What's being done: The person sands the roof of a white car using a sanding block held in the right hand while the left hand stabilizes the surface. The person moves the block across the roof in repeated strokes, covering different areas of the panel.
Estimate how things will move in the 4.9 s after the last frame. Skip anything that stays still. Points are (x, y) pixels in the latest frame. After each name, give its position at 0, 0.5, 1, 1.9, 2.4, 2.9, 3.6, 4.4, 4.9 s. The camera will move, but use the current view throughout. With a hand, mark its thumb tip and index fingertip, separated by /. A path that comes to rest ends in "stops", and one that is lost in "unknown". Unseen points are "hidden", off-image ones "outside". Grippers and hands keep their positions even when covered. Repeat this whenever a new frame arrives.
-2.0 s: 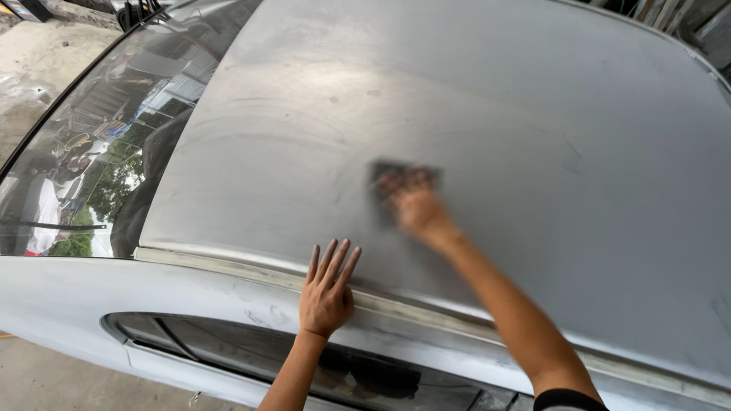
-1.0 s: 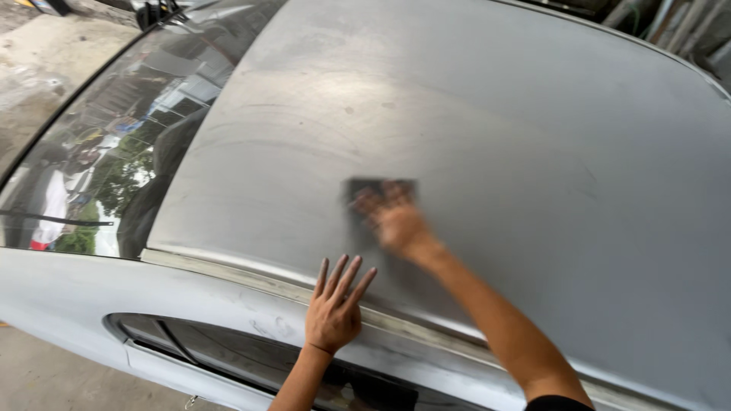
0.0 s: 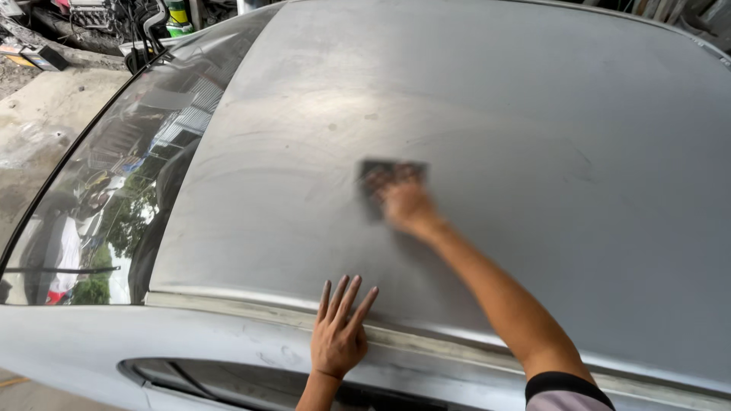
dark gray sandpaper sheet: (391, 185) (352, 199) (351, 214) (379, 172) (535, 170) (395, 235) (447, 192) (327, 128) (385, 108)
left hand: (349, 316)/(374, 285) (352, 323)/(376, 289) (360, 325)/(378, 287) (357, 319)/(375, 280) (358, 312)/(377, 275) (393, 256)/(399, 213) (473, 205)/(474, 179) (368, 124)/(352, 102) (447, 117)/(447, 99)
right hand: (385, 196)/(377, 178) (367, 194)/(358, 180) (356, 218)/(348, 199) (376, 193)/(370, 174) (513, 165)/(524, 151) (410, 265)/(412, 231) (495, 225)/(513, 199) (502, 233)/(528, 208) (507, 238)/(534, 210)

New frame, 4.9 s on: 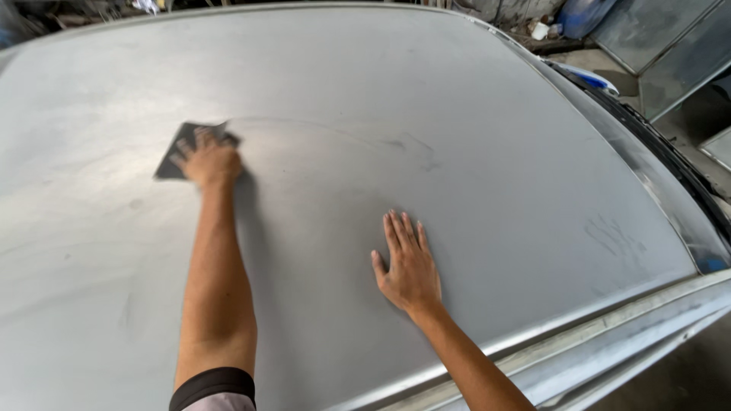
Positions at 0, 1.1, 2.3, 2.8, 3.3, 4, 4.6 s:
dark gray sandpaper sheet: (198, 151) (309, 175) (271, 186) (264, 209) (277, 229) (12, 315) (37, 341)
left hand: (275, 141)/(269, 122) (314, 198)/(316, 178) (280, 200)/(279, 175) (284, 230)/(282, 205) (292, 246)/(288, 218) (113, 278)/(102, 265) (103, 318)/(70, 291)
right hand: (376, 253)/(390, 215) (372, 247)/(384, 210) (377, 244)/(388, 208) (376, 243)/(387, 206) (374, 240)/(384, 204) (380, 236)/(383, 203) (368, 227)/(366, 202)

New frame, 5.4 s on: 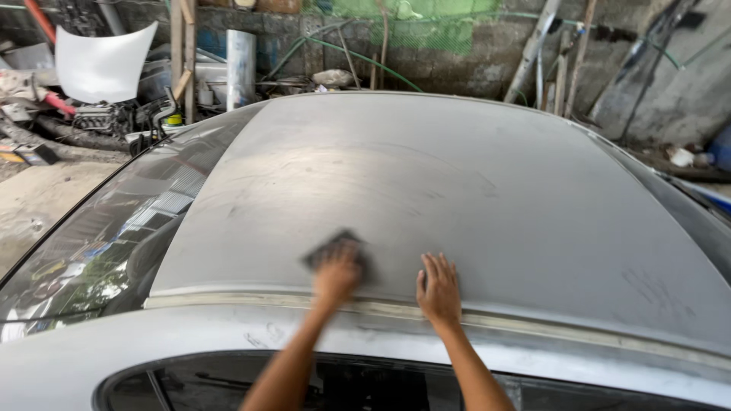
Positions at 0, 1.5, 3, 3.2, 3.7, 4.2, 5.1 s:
dark gray sandpaper sheet: (338, 257) (259, 265) (247, 221) (216, 222) (276, 218) (240, 219) (301, 229)
left hand: (353, 268)/(349, 244) (266, 277)/(266, 253) (274, 223)/(265, 209) (222, 207)/(206, 197) (284, 219)/(283, 204) (263, 213)/(254, 200) (311, 237)/(307, 218)
right hand: (421, 272)/(426, 256) (312, 280)/(315, 259) (314, 298)/(316, 271) stops

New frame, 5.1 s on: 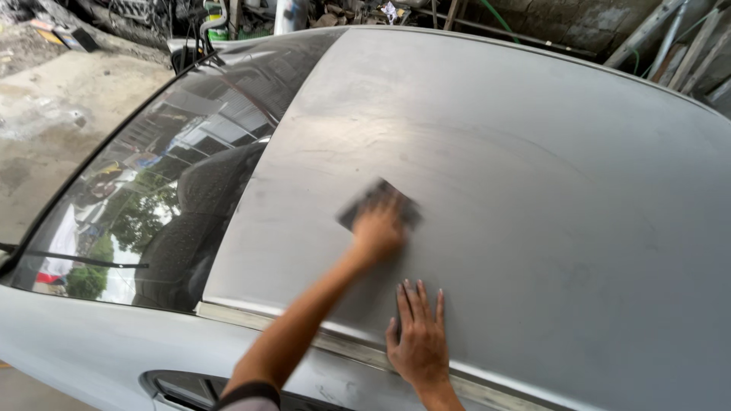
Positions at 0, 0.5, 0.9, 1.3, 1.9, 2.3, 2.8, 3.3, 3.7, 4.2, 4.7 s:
dark gray sandpaper sheet: (378, 210) (328, 180) (364, 189) (381, 197) (349, 158) (409, 176) (463, 209) (313, 235) (316, 262) (281, 233) (235, 287)
left hand: (390, 223)/(387, 196) (348, 180)/(337, 159) (375, 194)/(373, 172) (390, 195)/(388, 173) (368, 167)/(366, 152) (420, 177)/(419, 158) (469, 210)/(481, 191) (329, 253)/(332, 223) (349, 272)/(335, 240) (287, 253)/(281, 231) (257, 320)/(245, 294)
right hand: (395, 319)/(403, 286) (395, 323)/(402, 287) (397, 327)/(404, 291) (397, 331)/(404, 293) (397, 333)/(405, 294) (398, 337)/(406, 295) (395, 328)/(403, 290) (393, 308)/(403, 276) (392, 298)/(399, 271) (393, 293)/(398, 268) (447, 291)/(456, 268)

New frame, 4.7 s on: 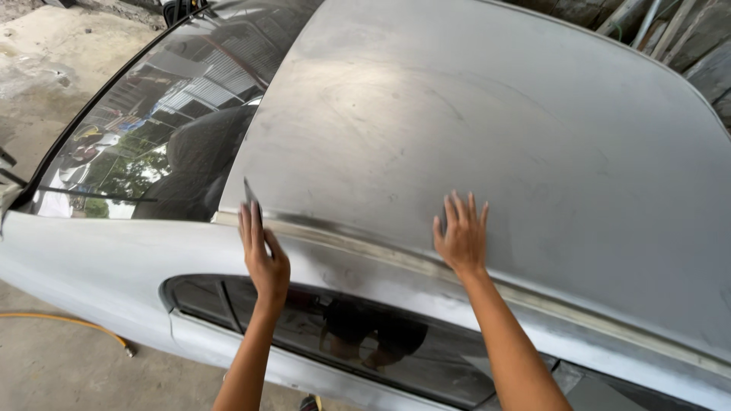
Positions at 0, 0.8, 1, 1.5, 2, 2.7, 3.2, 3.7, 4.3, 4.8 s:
dark gray sandpaper sheet: (250, 200) (385, 215) (263, 190) (250, 189) (303, 186) (297, 165) (254, 149) (260, 139) (349, 152) (344, 148)
left hand: (270, 230)/(259, 206) (395, 231)/(395, 197) (302, 182)/(284, 164) (288, 184)/(272, 167) (331, 184)/(311, 163) (327, 165)/(312, 149) (287, 141)/(271, 132) (301, 130)/(283, 119) (366, 153)/(353, 133) (364, 150)/(355, 129)
right hand: (435, 217)/(444, 197) (446, 232)/(447, 207) (446, 230)/(447, 207) (444, 231)/(445, 207) (444, 232)/(445, 209) (445, 236)/(446, 211) (446, 241)/(446, 215) (447, 241)/(447, 215) (449, 240)/(450, 215) (398, 199)/(390, 172)

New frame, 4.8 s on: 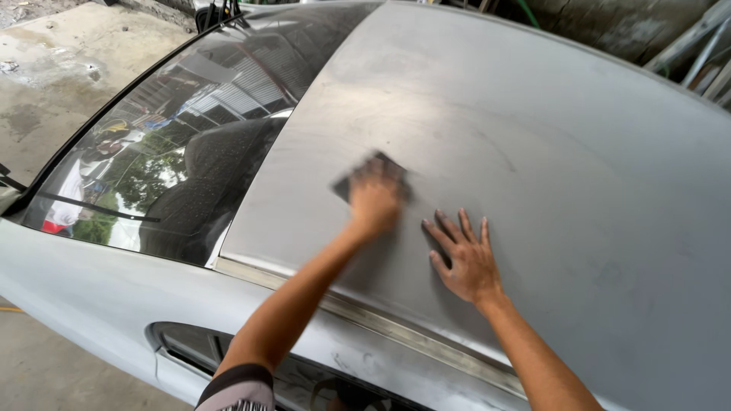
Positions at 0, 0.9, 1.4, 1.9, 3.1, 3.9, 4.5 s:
dark gray sandpaper sheet: (372, 182) (368, 150) (387, 151) (411, 167) (312, 104) (425, 160) (357, 122)
left hand: (395, 186)/(387, 161) (399, 156)/(384, 134) (407, 161)/(404, 138) (425, 171)/(424, 147) (351, 98)/(335, 85) (437, 161)/(437, 142) (390, 146)/(389, 134)
right hand: (431, 252)/(425, 219) (433, 262)/(426, 226) (433, 265)/(426, 230) (434, 269)/(426, 232) (437, 269)/(428, 233) (437, 270)/(429, 231) (436, 258)/(429, 222)

